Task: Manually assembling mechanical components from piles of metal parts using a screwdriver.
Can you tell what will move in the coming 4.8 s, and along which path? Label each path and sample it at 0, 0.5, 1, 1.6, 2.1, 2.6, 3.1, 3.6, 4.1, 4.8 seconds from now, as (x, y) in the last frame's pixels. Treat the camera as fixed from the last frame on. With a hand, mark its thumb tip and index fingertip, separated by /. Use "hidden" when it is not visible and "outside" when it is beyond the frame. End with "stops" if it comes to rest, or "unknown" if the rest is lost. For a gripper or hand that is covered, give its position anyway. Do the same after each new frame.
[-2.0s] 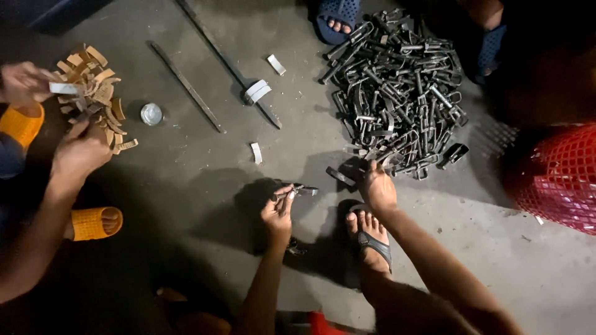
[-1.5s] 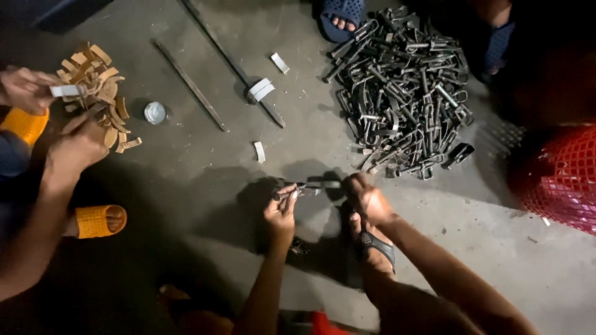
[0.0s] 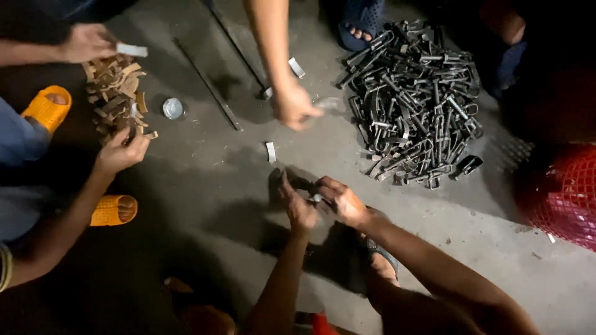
curved metal brake shoe: (309, 198) (313, 193) (307, 202) outside outside outside outside outside outside outside
metal screw clamp with bolt: (323, 201) (333, 197) (331, 220) outside outside outside outside outside outside outside
left hand: (311, 199)/(287, 171) (303, 190)/(305, 184) (319, 226)/(311, 191) outside outside outside outside outside outside outside
right hand: (316, 201)/(317, 195) (334, 203)/(337, 198) (330, 235)/(331, 216) outside outside outside outside outside outside outside

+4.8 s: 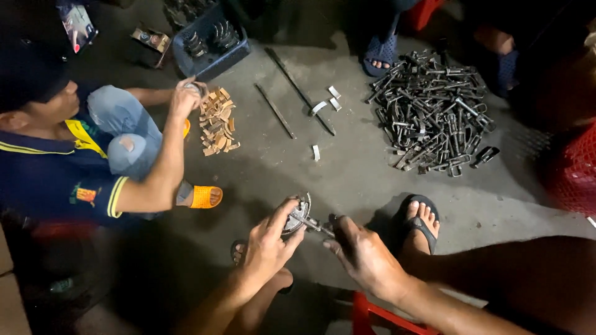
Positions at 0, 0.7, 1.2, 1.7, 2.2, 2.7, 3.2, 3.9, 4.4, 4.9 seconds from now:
curved metal brake shoe: (295, 216) (310, 226) (318, 230) (323, 228) (325, 225) (321, 224) (310, 219) (300, 213) stops
metal screw clamp with bolt: (314, 225) (329, 237) (335, 242) (337, 239) (337, 238) (336, 237) (326, 231) (317, 226) stops
left hand: (300, 230)/(295, 200) (311, 242)/(309, 210) (320, 247)/(320, 215) (313, 239)/(324, 215) (315, 237)/(324, 213) (326, 247)/(325, 208) (311, 235)/(311, 203) (302, 229)/(299, 199) stops
right hand: (328, 246)/(335, 234) (325, 236)/(326, 224) (333, 233)/(329, 230) (335, 231)/(333, 230) (337, 229)/(333, 226) (335, 226)/(332, 228) (329, 249)/(332, 229) (330, 243)/(330, 233) (329, 240)/(330, 240) (328, 240)/(332, 235)

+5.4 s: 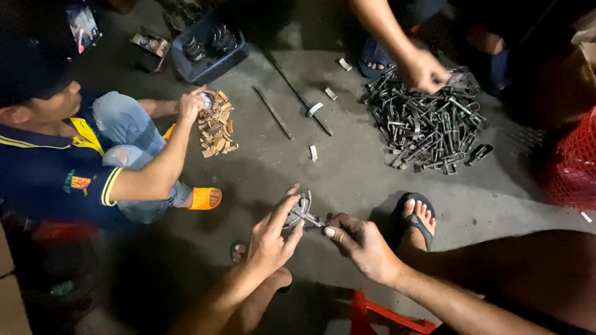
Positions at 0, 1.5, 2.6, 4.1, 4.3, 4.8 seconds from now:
curved metal brake shoe: (298, 210) (317, 227) (310, 223) (311, 223) (313, 225) (313, 236)
metal screw clamp with bolt: (314, 220) (329, 238) (323, 236) (321, 236) (324, 240) (323, 250)
left hand: (299, 225)/(297, 195) (314, 245)/(319, 210) (306, 238)/(310, 207) (304, 239)/(311, 210) (307, 240)/(312, 212) (309, 251)/(316, 223)
right hand: (330, 231)/(329, 238) (339, 216)/(330, 223) (336, 234)/(324, 218) (323, 271)/(322, 262) (325, 271)/(331, 266) (328, 293)/(339, 283)

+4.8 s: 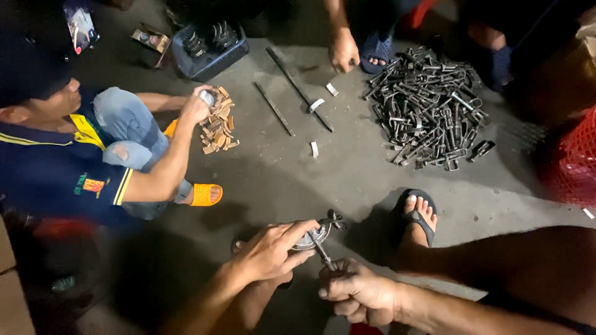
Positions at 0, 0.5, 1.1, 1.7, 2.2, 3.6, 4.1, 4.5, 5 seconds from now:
curved metal brake shoe: (312, 236) (306, 214) (282, 239) (253, 217) (261, 216) (287, 230) (280, 225) (271, 216) (270, 216)
metal screw clamp with bolt: (321, 251) (321, 229) (299, 247) (282, 227) (289, 225) (305, 231) (298, 225) (293, 214) (296, 218)
metal screw clamp with bolt: hidden hidden hidden hidden (431, 169) (332, 228) (319, 226) (404, 177) hidden
left hand: (307, 252)/(315, 223) (308, 248)/(309, 189) (295, 233)/(304, 212) (268, 227)/(273, 191) (276, 225)/(278, 193) (296, 239)/(301, 234) (289, 232)/(296, 222) (284, 224)/(288, 213) (282, 227)/(287, 212)
right hand: (326, 294)/(337, 284) (330, 254)/(335, 248) (313, 263)/(319, 271) (433, 183)/(433, 189) (435, 166)/(443, 172) (306, 239)/(325, 218) (304, 226)/(318, 213) (396, 170)/(395, 175) (430, 167)/(434, 165)

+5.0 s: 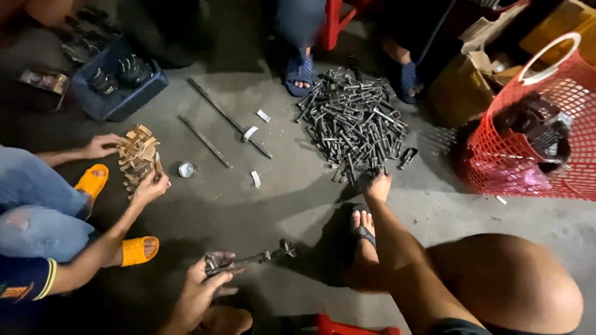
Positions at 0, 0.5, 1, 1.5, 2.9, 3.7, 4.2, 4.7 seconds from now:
curved metal brake shoe: (211, 266) (211, 252) (196, 264) (219, 301) (230, 288) (209, 266) (211, 263) (212, 254)
metal screw clamp with bolt: (242, 262) (240, 248) (225, 255) (234, 294) (245, 286) (237, 267) (240, 256) (241, 246)
metal screw clamp with bolt: (374, 174) (368, 140) (266, 246) (263, 294) (272, 294) (276, 257) (283, 242) (283, 231)
left hand: (227, 276)/(231, 256) (228, 263)/(232, 242) (213, 271)/(220, 247) (229, 306)/(238, 303) (240, 298)/(251, 283) (235, 274)/(227, 258) (228, 264)/(222, 254) (223, 257)/(219, 243)
right hand: (372, 176)/(375, 174) (362, 121)/(373, 124) (252, 273)/(241, 247) (240, 305)/(255, 284) (250, 282)/(263, 276) (264, 242)/(265, 261) (269, 228)/(268, 257) (272, 218)/(270, 244)

